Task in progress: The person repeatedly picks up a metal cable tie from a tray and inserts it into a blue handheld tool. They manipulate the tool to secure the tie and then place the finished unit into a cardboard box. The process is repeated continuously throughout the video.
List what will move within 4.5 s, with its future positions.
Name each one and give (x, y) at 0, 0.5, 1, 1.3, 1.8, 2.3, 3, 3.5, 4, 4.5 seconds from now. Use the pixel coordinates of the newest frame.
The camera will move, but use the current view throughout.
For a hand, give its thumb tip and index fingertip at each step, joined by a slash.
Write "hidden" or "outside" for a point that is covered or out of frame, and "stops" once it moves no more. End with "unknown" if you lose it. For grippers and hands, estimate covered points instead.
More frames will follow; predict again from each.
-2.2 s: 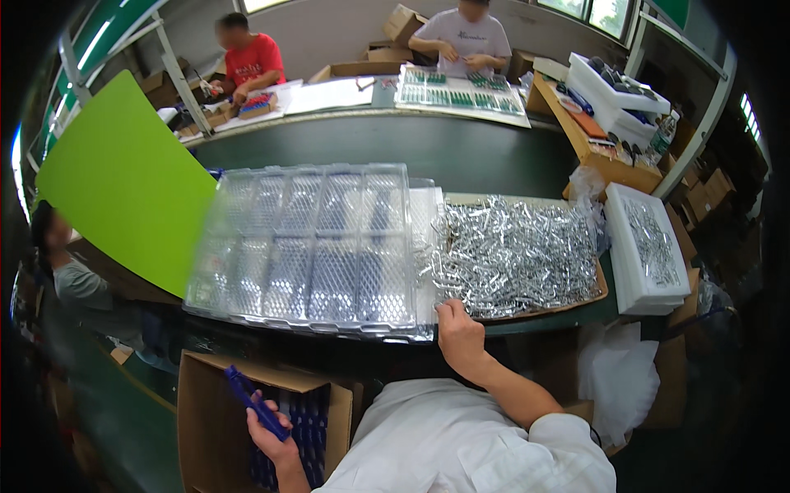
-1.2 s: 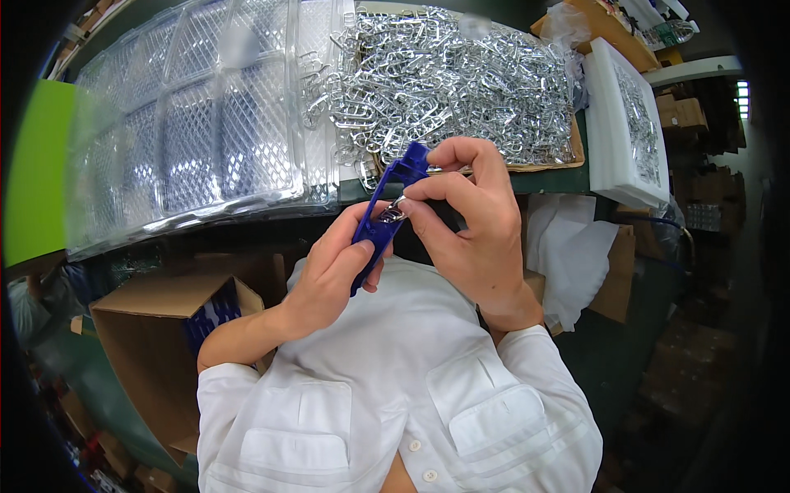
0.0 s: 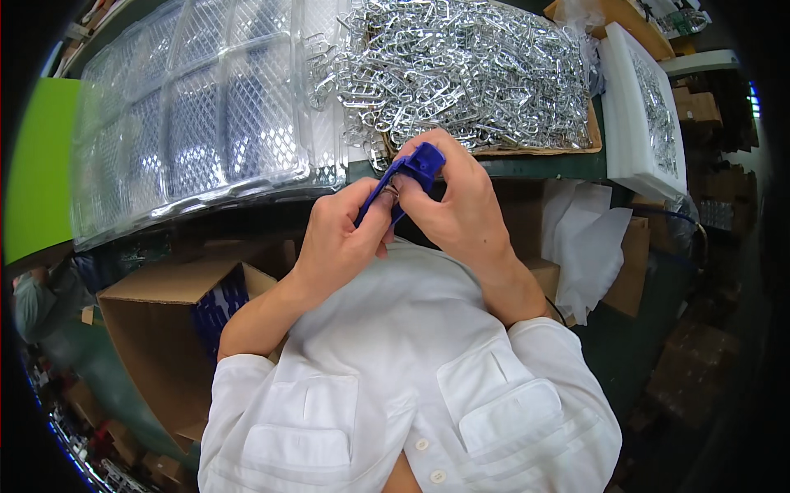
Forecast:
blue plastic handle shell: (395, 191) (404, 204) (391, 208) (437, 50) outside stops
blue plastic handle shell: hidden hidden hidden hidden hidden hidden hidden (240, 337) (258, 321) (376, 252)
oval chrome insert: (391, 190) (410, 200) (407, 205) (489, 64) outside hidden hidden hidden hidden hidden
oval chrome insert: hidden hidden hidden hidden hidden hidden (467, 1) (530, 108) (465, 176) (373, 270)
left hand: (390, 199)/(395, 213) (375, 241)/(381, 173) (365, 240)/(358, 177) (299, 255)/(253, 197) (146, 375)/(135, 370) (260, 325)/(243, 321) (260, 335)/(250, 326) (240, 335)/(240, 335) (216, 324)/(255, 293) (335, 310)/(326, 270)
right hand: (403, 180)/(412, 157) (449, 234)/(437, 157) (437, 226)/(425, 164) (504, 87)/(514, 42) outside (349, 82)/(341, 81) (467, 11)/(470, 1) (537, 116)/(530, 103) (309, 334)/(317, 327) (395, 262)/(399, 255)

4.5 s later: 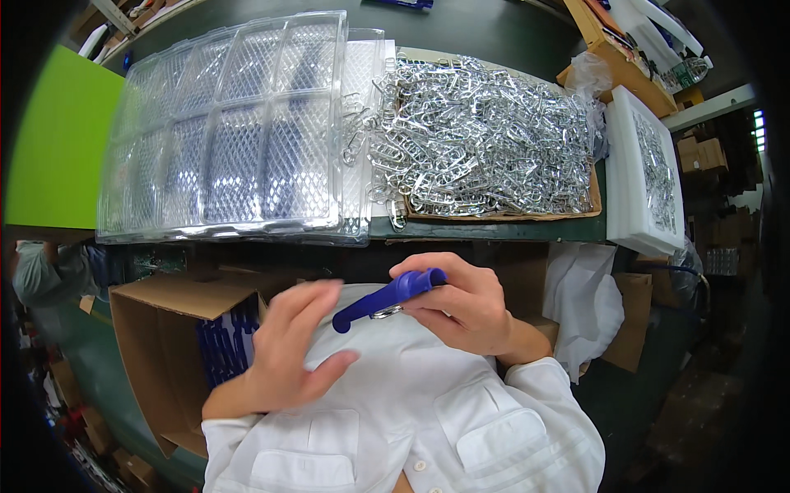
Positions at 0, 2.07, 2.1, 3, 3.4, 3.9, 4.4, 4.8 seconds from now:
blue plastic handle shell: (389, 297) (403, 269) (403, 268) (400, 289) (396, 291) (449, 151) (411, 17) (411, 17)
oval chrome insert: (385, 312) (399, 268) (398, 268) (409, 281) (415, 288) (488, 155) (410, 16) (410, 16)
left hand: (347, 343)/(345, 308) (398, 275)/(398, 285) (399, 275)/(399, 286) (380, 316)/(382, 266) (379, 318)/(378, 274) (272, 317)/(248, 284) (172, 368)/(163, 358) (231, 366)/(224, 361)
right hand: (404, 307)/(408, 301) (407, 266)/(415, 244) (407, 267)/(415, 244) (437, 299)/(434, 253) (433, 304)/(427, 259) (502, 187)/(513, 143) (451, 24)/(460, 8) (374, 133)/(367, 123)

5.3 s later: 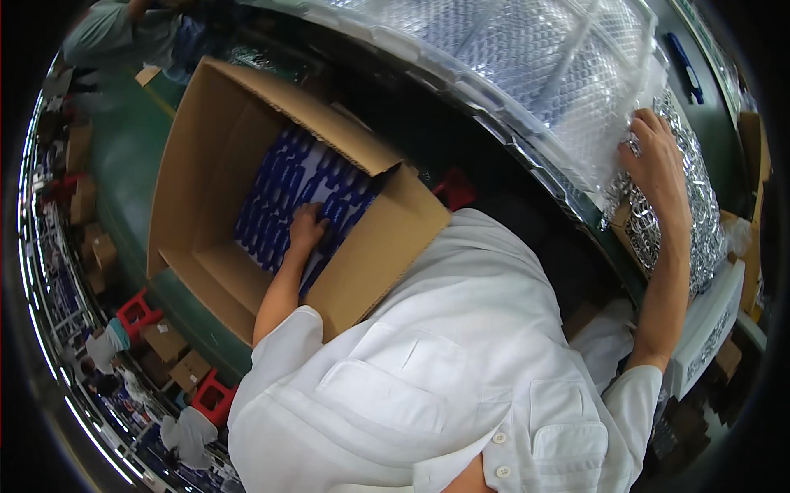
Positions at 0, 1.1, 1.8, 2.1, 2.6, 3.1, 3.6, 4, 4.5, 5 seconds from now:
blue plastic handle shell: hidden hidden (286, 191) (537, 239) (583, 271) (597, 267) (587, 254) (609, 285) (599, 276) (726, 151)
oval chrome insert: hidden (681, 232) (656, 251) (651, 300) (605, 277) (593, 265) (585, 250) (609, 280) (602, 280) (733, 163)
left hand: (325, 221)/(320, 206) (308, 221)/(316, 210) (292, 188)/(308, 151) (538, 255)/(554, 217) (561, 284)/(589, 264) (565, 277)/(594, 251) (583, 258)/(571, 267) (569, 290)/(609, 255) (558, 276)/(605, 250) (250, 164)/(236, 129)
right hand: (629, 146)/(630, 129) (682, 234)/(687, 207) (669, 258)/(668, 249) (661, 295)/(673, 283) (618, 275)/(632, 280) (615, 264)/(645, 256) (594, 253)/(609, 241) (607, 311)/(642, 274) (598, 303)/(630, 270) (728, 180)/(739, 174)

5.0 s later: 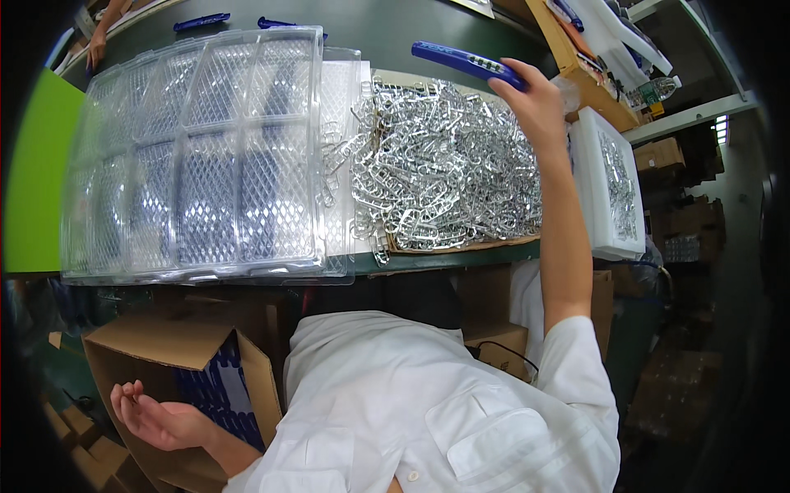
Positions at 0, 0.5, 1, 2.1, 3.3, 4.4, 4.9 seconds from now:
blue plastic handle shell: (469, 64) (373, 60) (373, 60) (373, 60) (373, 60) hidden hidden
blue plastic handle shell: hidden hidden hidden hidden (317, 323) (388, 295) (391, 293)
oval chrome insert: hidden hidden (386, 138) (428, 141) (443, 277) (414, 299) (391, 299)
left hand: (140, 402)/(120, 387) (192, 408)/(182, 402) (243, 385)/(236, 376) (242, 392)/(240, 380) (282, 331)/(325, 306) (376, 319)/(392, 290) (374, 322)/(392, 295)
right hand: (492, 86)/(504, 65) (384, 92)/(379, 84) (383, 140)/(374, 131) (438, 146)/(427, 129) (436, 287)/(429, 274) (428, 292)/(431, 280) (412, 285)/(417, 279)

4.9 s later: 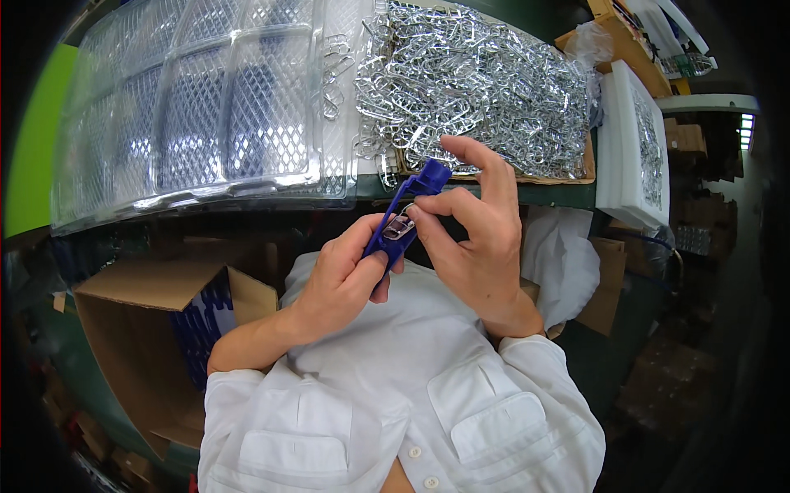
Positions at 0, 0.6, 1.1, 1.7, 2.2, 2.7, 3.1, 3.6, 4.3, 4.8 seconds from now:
blue plastic handle shell: (399, 222) (396, 218) (389, 207) (390, 253) (380, 246) (384, 256) (391, 267) (388, 256) outside outside
oval chrome insert: (399, 226) (393, 222) (391, 216) (407, 251) (395, 239) (394, 252) (397, 262) (400, 249) hidden hidden
left hand: (377, 255)/(400, 225) (381, 246)/(395, 227) (386, 225)/(387, 234) (358, 283)/(356, 234) (352, 277)/(345, 228) (350, 272)/(368, 260) (359, 294)/(357, 262) (364, 287)/(368, 250) (154, 371)/(140, 364) (193, 328)/(192, 324)
right hand: (424, 211)/(431, 202) (415, 203)/(425, 164) (401, 202)/(406, 176) (436, 271)/(439, 216) (427, 262)/(419, 203) (429, 270)/(417, 212) (431, 285)/(428, 227) (440, 263)/(417, 208) outside (371, 48)/(369, 43)

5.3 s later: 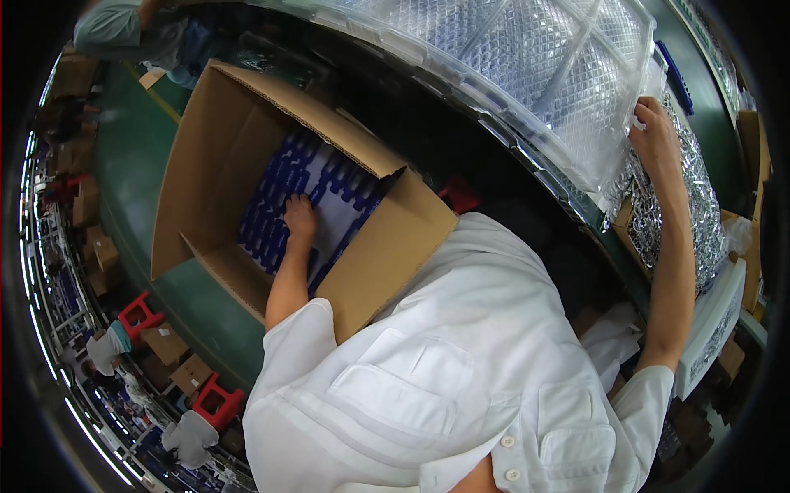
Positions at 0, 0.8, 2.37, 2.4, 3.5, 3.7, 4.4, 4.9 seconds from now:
blue plastic handle shell: hidden (309, 221) (602, 271) (601, 271) (595, 266) (600, 269) (607, 289) (714, 207)
oval chrome insert: hidden hidden (611, 274) (609, 273) (600, 261) (609, 270) (611, 294) hidden
left hand: (315, 209)/(306, 198) (314, 216)/(296, 215) (566, 281)/(591, 267) (566, 280)/(590, 267) (595, 265)/(596, 262) (597, 254)/(590, 257) (560, 290)/(612, 265) (432, 219)/(435, 155)
right hand: (634, 124)/(634, 111) (658, 159)/(665, 152) (624, 272)/(635, 275) (622, 271)/(633, 275) (614, 254)/(623, 240) (626, 267)/(631, 246) (607, 325)/(641, 286) (708, 251)/(726, 238)

